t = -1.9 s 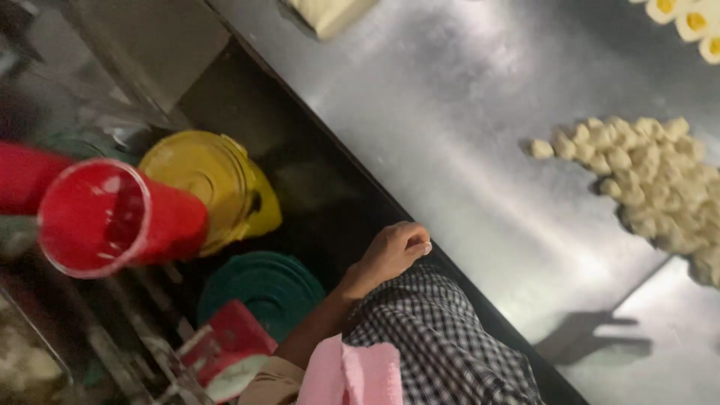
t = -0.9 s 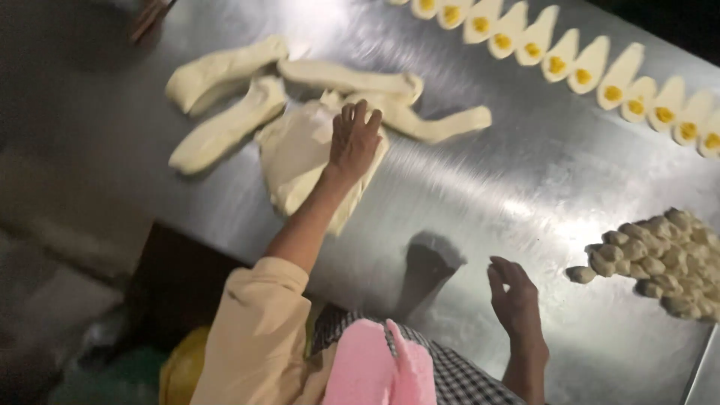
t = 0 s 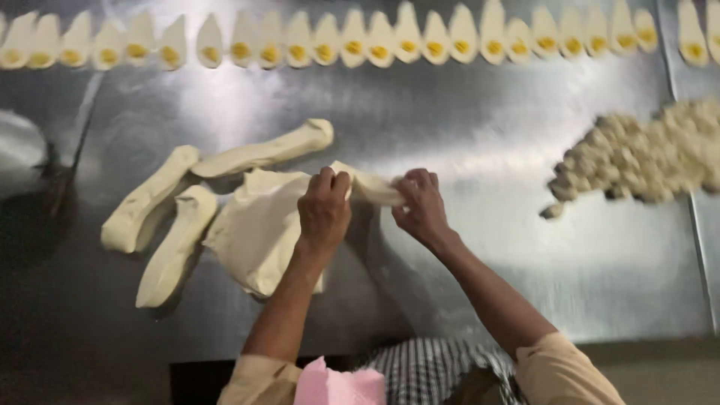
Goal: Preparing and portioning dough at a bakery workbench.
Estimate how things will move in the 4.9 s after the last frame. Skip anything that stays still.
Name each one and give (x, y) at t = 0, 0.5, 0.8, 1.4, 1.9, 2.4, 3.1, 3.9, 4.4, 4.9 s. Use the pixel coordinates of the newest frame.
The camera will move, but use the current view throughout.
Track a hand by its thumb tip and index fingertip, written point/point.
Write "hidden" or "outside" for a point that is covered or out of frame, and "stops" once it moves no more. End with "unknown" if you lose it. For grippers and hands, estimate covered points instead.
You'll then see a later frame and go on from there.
bent dough strip: (372, 189) (696, 217) (695, 206) outside outside outside outside outside outside outside
left hand: (342, 189)/(345, 182) (569, 238)/(588, 219) (599, 249)/(591, 206) (628, 139)/(612, 101) (704, 260)/(682, 223) (660, 183)/(637, 151) (601, 152)/(587, 119) (589, 224)/(580, 191) (546, 180)/(520, 153) (485, 264)/(465, 264)
right hand: (401, 199)/(393, 183) outside (679, 244)/(706, 219) outside (708, 263)/outside outside (711, 163)/outside (641, 232)/(651, 196) (603, 207)/(621, 168) outside

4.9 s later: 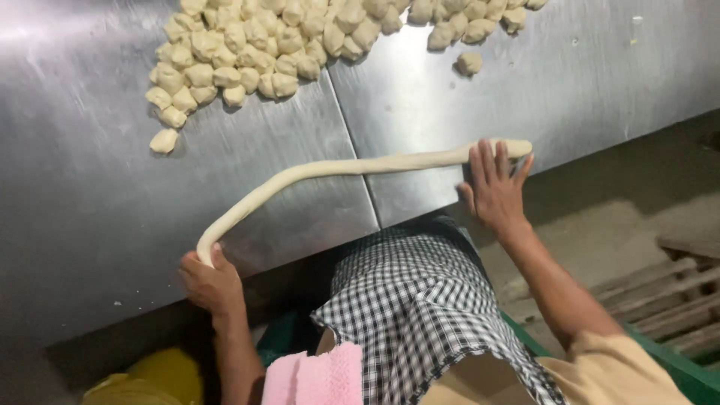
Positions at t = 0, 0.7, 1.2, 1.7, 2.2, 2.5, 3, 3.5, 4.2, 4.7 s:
bent dough strip: (343, 166) (365, 155) (425, 132) (423, 145) (403, 149) (395, 151) (398, 155) (385, 162) (390, 158) (402, 163)
left hand: (219, 245)/(199, 252) (446, 178)/(440, 148) (400, 150)/(390, 115) (559, 27)/(546, 36) (566, 23)/(543, 35) (553, 29)/(537, 38) (525, 51)/(538, 5) (546, 30)/(534, 38) (553, 23)/(536, 29) (534, 49)/(529, 24)
right hand: (463, 185)/(474, 151) (499, 155)/(506, 128) (560, 93)/(562, 83) (594, 13)/(598, 4) outside outside/(559, 9) (557, 13)/(550, 20) outside/(560, 16) outside (545, 8)/outside

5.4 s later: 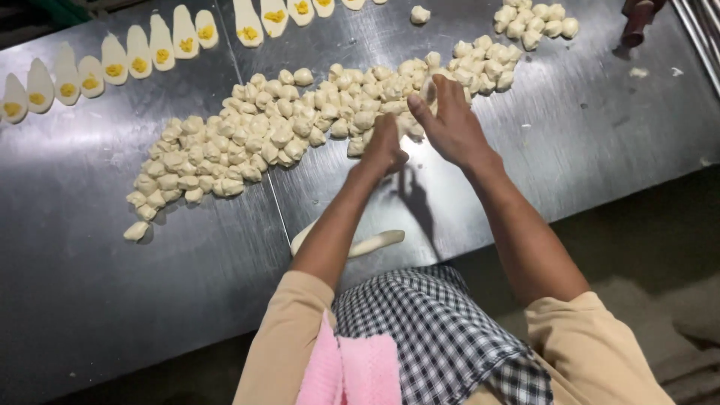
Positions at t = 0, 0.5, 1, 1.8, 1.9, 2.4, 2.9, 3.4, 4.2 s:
bent dough strip: (302, 240) (308, 239) (310, 236) (375, 241) (378, 243) (366, 231) (372, 227) (361, 230) (370, 224)
left hand: (404, 158)/(388, 129) (425, 135)/(419, 143) (398, 168)/(402, 155) (394, 172)/(397, 165) (406, 173)/(403, 177) (407, 152)/(400, 137) (414, 136)/(405, 145) (393, 138)/(395, 126) (399, 152)/(396, 123)
right hand: (412, 113)/(427, 108) (420, 110)/(429, 124) (390, 162)/(394, 159) (390, 171)/(399, 167) (397, 158)/(407, 158) (402, 113)/(413, 105) (404, 110)/(410, 122) (392, 149)/(393, 151) (402, 117)/(432, 94)

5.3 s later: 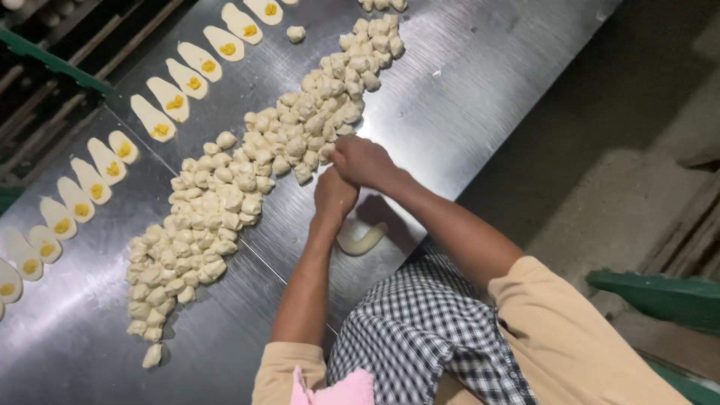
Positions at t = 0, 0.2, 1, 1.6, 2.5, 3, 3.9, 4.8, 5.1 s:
bent dough strip: (356, 244) (352, 235) (355, 226) (366, 235) (352, 212) (345, 216) (337, 190) (353, 185) (350, 197)
left hand: (356, 178)/(355, 176) (338, 181)/(336, 178) (340, 179)/(336, 175) (368, 181)/(364, 178) (357, 184)/(353, 189) (348, 185)/(343, 180) (351, 189)/(350, 186) (366, 180)/(361, 182) (347, 170)/(339, 173)
right hand: (332, 157)/(341, 153) (334, 171)/(345, 177) (330, 187)/(335, 187) (335, 154)/(350, 155) (335, 167)/(346, 169) (337, 191)/(342, 186) (337, 175)/(342, 175) (347, 160)/(354, 161) (338, 195)/(349, 198)

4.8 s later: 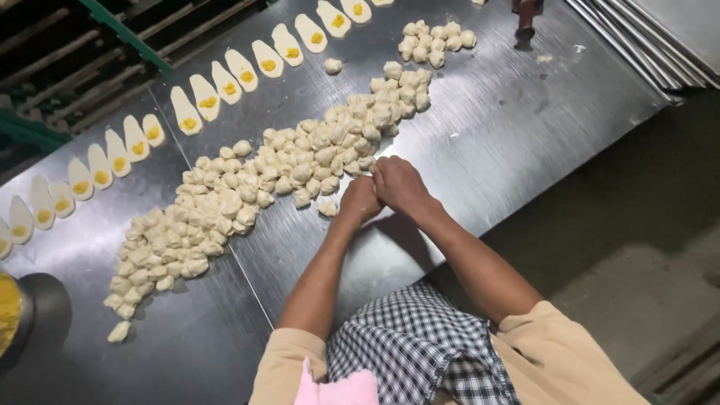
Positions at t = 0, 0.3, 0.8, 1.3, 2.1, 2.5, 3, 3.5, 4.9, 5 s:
bent dough strip: (372, 194) (368, 205) (347, 223) hidden hidden hidden hidden hidden hidden hidden
left hand: (385, 192)/(379, 193) (368, 179)/(359, 180) (349, 232)/(344, 207) (318, 317)/(330, 317) outside outside outside outside outside outside
right hand: (373, 169)/(379, 171) (360, 198)/(369, 203) (350, 217)/(348, 194) (312, 324)/(311, 317) (350, 345)/(354, 341) (422, 306)/(426, 292) (313, 368)/(312, 357) outside outside outside

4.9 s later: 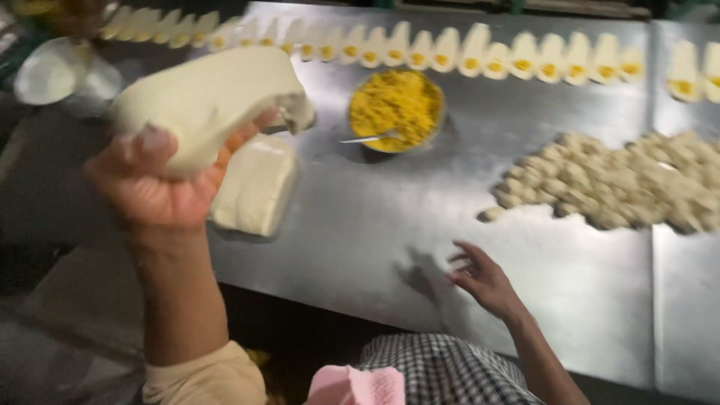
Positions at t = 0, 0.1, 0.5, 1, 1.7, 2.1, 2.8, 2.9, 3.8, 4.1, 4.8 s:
thick tapered dough strip: (208, 104) (289, 152) (617, 284) (634, 263) (628, 248) (630, 295) (636, 306) (642, 321) (648, 294) (651, 288) (631, 284)
left hand: (159, 141)/(177, 85) (235, 205)/(261, 128) (629, 306)/(645, 289) (630, 286)/(620, 243) (594, 218)/(575, 189) (696, 349)/(686, 314) (645, 349)/(636, 313) (628, 347)/(630, 319) (575, 254)/(564, 220) (552, 256)/(548, 225) (517, 205)/(502, 177)
right hand: (453, 275)/(454, 243) (456, 270)/(468, 211) (659, 313)/(675, 288) (659, 293)/(700, 286) (704, 227)/outside (697, 341)/(718, 315) outside (702, 357)/(712, 331) (590, 276)/(606, 246) (607, 287)/(625, 260) (593, 244)/(617, 219)

